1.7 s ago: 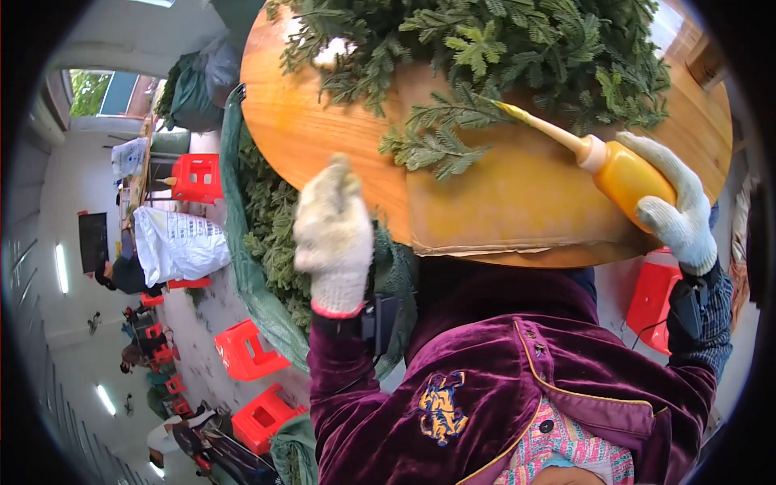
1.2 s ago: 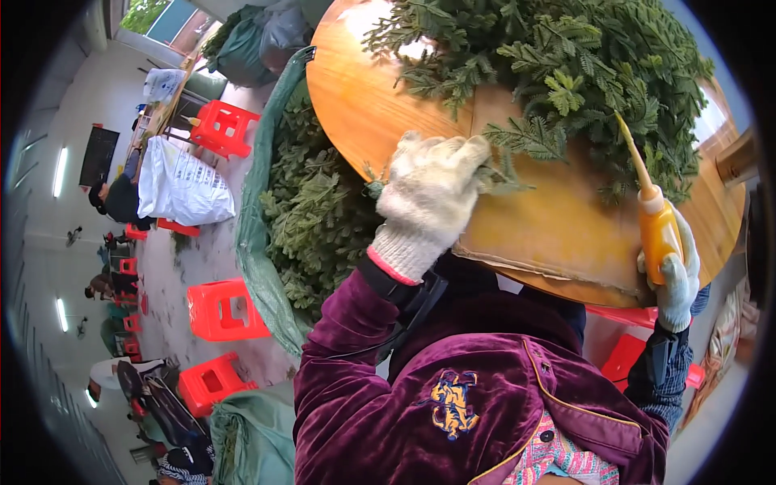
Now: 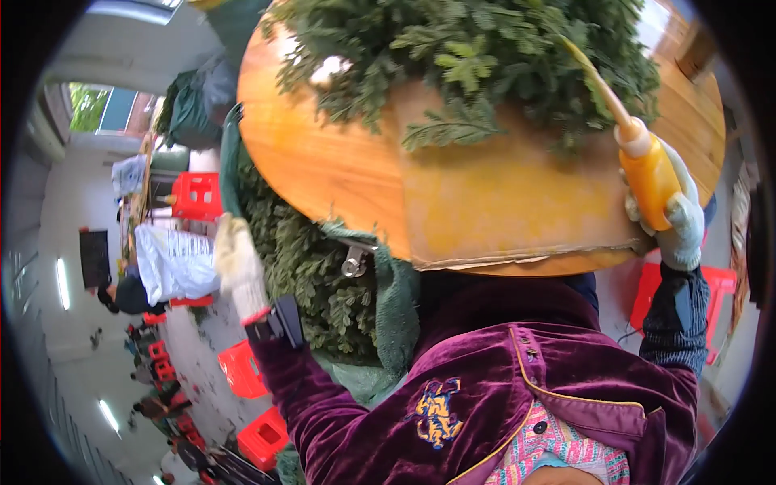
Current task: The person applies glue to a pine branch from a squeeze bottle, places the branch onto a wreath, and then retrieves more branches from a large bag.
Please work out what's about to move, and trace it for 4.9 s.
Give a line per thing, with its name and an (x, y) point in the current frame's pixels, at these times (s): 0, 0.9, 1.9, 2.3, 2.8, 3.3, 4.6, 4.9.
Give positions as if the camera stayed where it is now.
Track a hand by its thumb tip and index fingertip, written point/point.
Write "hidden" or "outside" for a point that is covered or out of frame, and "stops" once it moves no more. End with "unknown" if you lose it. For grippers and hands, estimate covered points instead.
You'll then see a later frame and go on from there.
yellow glue squeeze bottle: (649, 176) (617, 201) (577, 202) (578, 200) (582, 207) (592, 227) (611, 254) (630, 226)
green pine sprig: (451, 127) (451, 178) (463, 180) (465, 180) (471, 180) (470, 184) (458, 182) (382, 196)
left hand: (244, 222)/(238, 214) (415, 206)/(409, 159) (422, 207)/(407, 145) (421, 203)/(417, 151) (428, 195)/(423, 156) (432, 200)/(423, 163) (409, 195)/(407, 153) (337, 212)/(327, 174)
right hand: (674, 196)/(638, 135) (622, 249)/(623, 160) (589, 237)/(572, 165) (591, 236)/(572, 167) (606, 237)/(581, 169) (613, 260)/(596, 191) (622, 289)/(623, 220) (633, 262)/(640, 190)

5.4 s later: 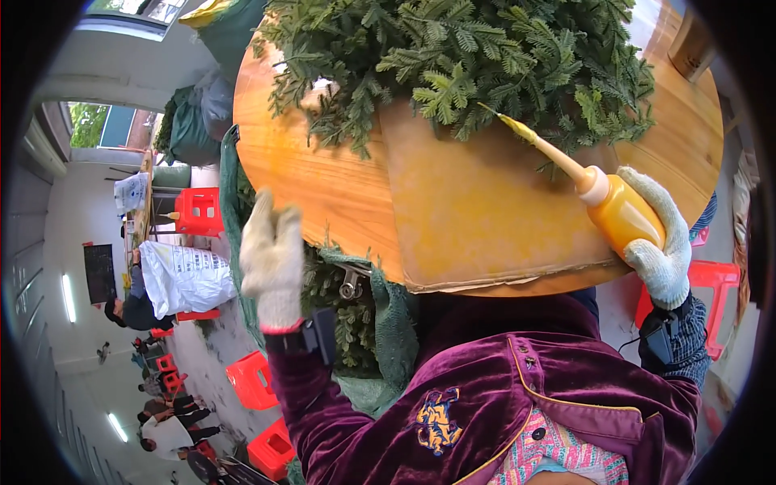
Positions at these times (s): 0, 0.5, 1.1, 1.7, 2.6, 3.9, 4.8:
yellow glue squeeze bottle: (622, 215) (622, 221) (612, 238) (583, 243) (572, 248) (567, 244) (576, 236)
green pine sprig: hidden (342, 121) (436, 199) (446, 219) (454, 217) (464, 203) (462, 205)
left hand: (293, 212)/(262, 193) (323, 165)/(307, 138) (386, 213)/(388, 191) (398, 207)/(405, 187) (407, 211)/(395, 179) (444, 234)/(404, 170) (443, 231)/(411, 177)
right hand: (629, 248)/(626, 174) (629, 260)/(627, 180) (616, 286)/(613, 195) (588, 290)/(585, 202) (579, 288)/(574, 208) (578, 281)/(571, 208) (601, 271)/(578, 200)

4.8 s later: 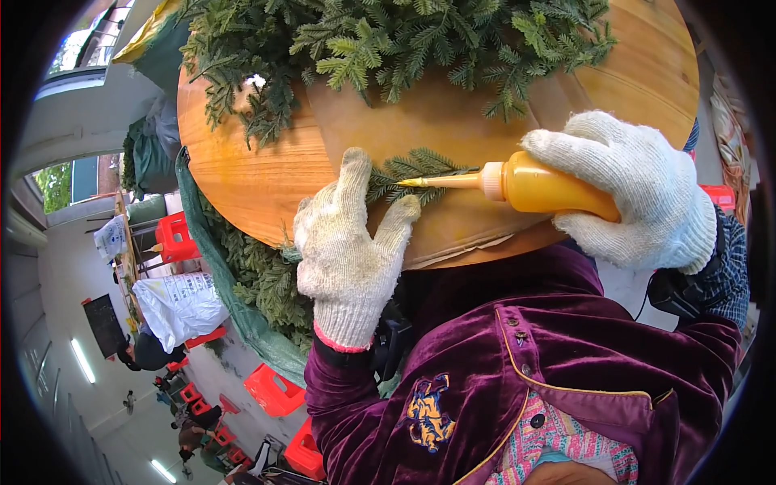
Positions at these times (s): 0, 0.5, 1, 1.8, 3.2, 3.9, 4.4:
yellow glue squeeze bottle: (548, 186) (573, 179) (594, 170) (565, 94) (530, 114) (558, 78) (553, 48)
green pine sprig: (415, 175) (410, 176) (407, 175) (341, 150) hidden hidden hidden
left hand: (400, 207)/(352, 158) (401, 207)/(350, 159) (392, 203)/(345, 146) (331, 206)/(319, 196) (274, 254)/(248, 240) (294, 216)/(288, 216) (291, 212)/(288, 209)
right hand: (585, 219)/(541, 143) (606, 210)/(564, 137) (623, 203)/(586, 134) (590, 115)/(529, 50) (588, 94)/(487, 86) (584, 100)/(516, 66) (578, 72)/(526, 41)

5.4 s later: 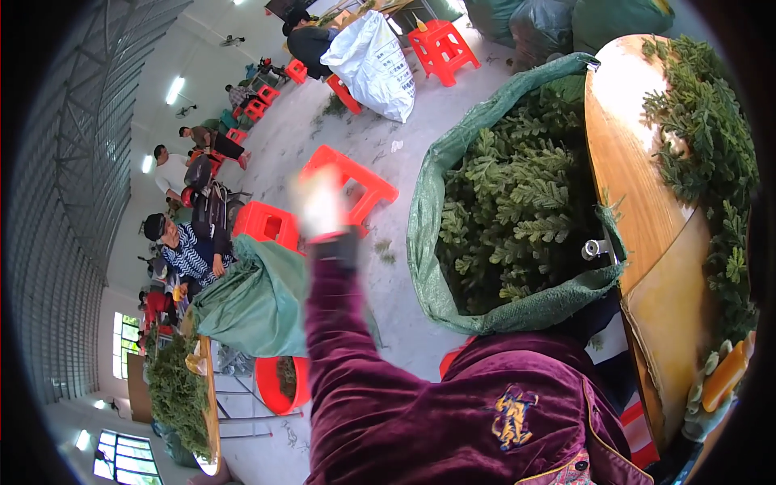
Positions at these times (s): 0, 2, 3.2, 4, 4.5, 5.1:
yellow glue squeeze bottle: (726, 376) hidden (721, 391) (717, 389) (714, 391) (716, 397)
green pine sprig: hidden hidden hidden (649, 163) (632, 186) (632, 199)
left hand: (329, 171)/(327, 176) (567, 206)/(568, 191) (550, 153)/(560, 123) (625, 171)/(626, 146) (614, 199)/(616, 173) (603, 187)/(625, 150)

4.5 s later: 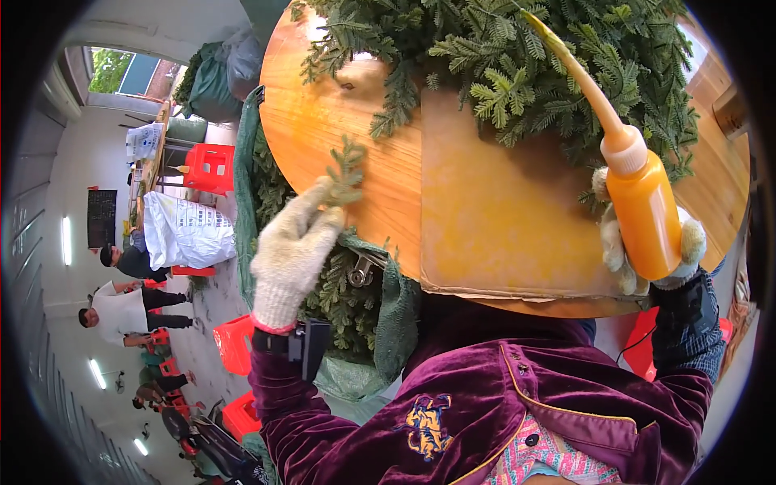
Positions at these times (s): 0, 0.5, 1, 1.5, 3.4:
yellow glue squeeze bottle: (644, 211) (652, 217) (656, 215) (651, 189) (649, 162)
green pine sprig: (346, 175) (358, 182) (371, 176) (383, 194) (487, 163)
left hand: (334, 217)/(322, 187) (327, 211)/(303, 166) (363, 194)/(337, 150) (374, 184)/(365, 156) (453, 181)/(448, 174)
right hand: (695, 222)/(596, 188) (701, 238)/(601, 182) (698, 235)/(601, 174) (684, 201)/(623, 154) (657, 163)/(590, 99)

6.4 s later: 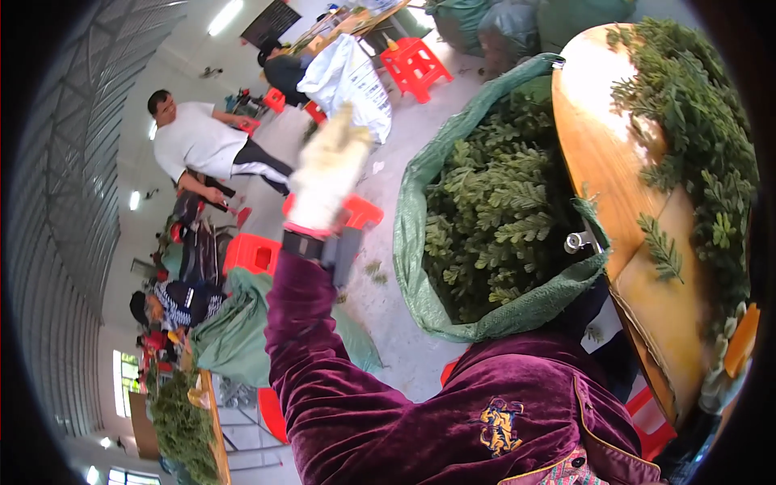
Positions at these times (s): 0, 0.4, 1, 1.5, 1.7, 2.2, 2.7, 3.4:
yellow glue squeeze bottle: hidden (734, 346) (728, 358) (710, 346) (713, 349) (704, 346) (696, 342) (693, 347)
green pine sprig: (661, 247) (661, 247) (661, 247) (661, 247) (661, 247) (656, 261) stops
left hand: (352, 135)/(339, 116) (473, 177)/(473, 136) (506, 192)/(514, 156) (620, 228)/(633, 185) (635, 244)/(657, 202) (630, 249)/(655, 215) (635, 252)/(654, 215) (640, 252)/(651, 204)

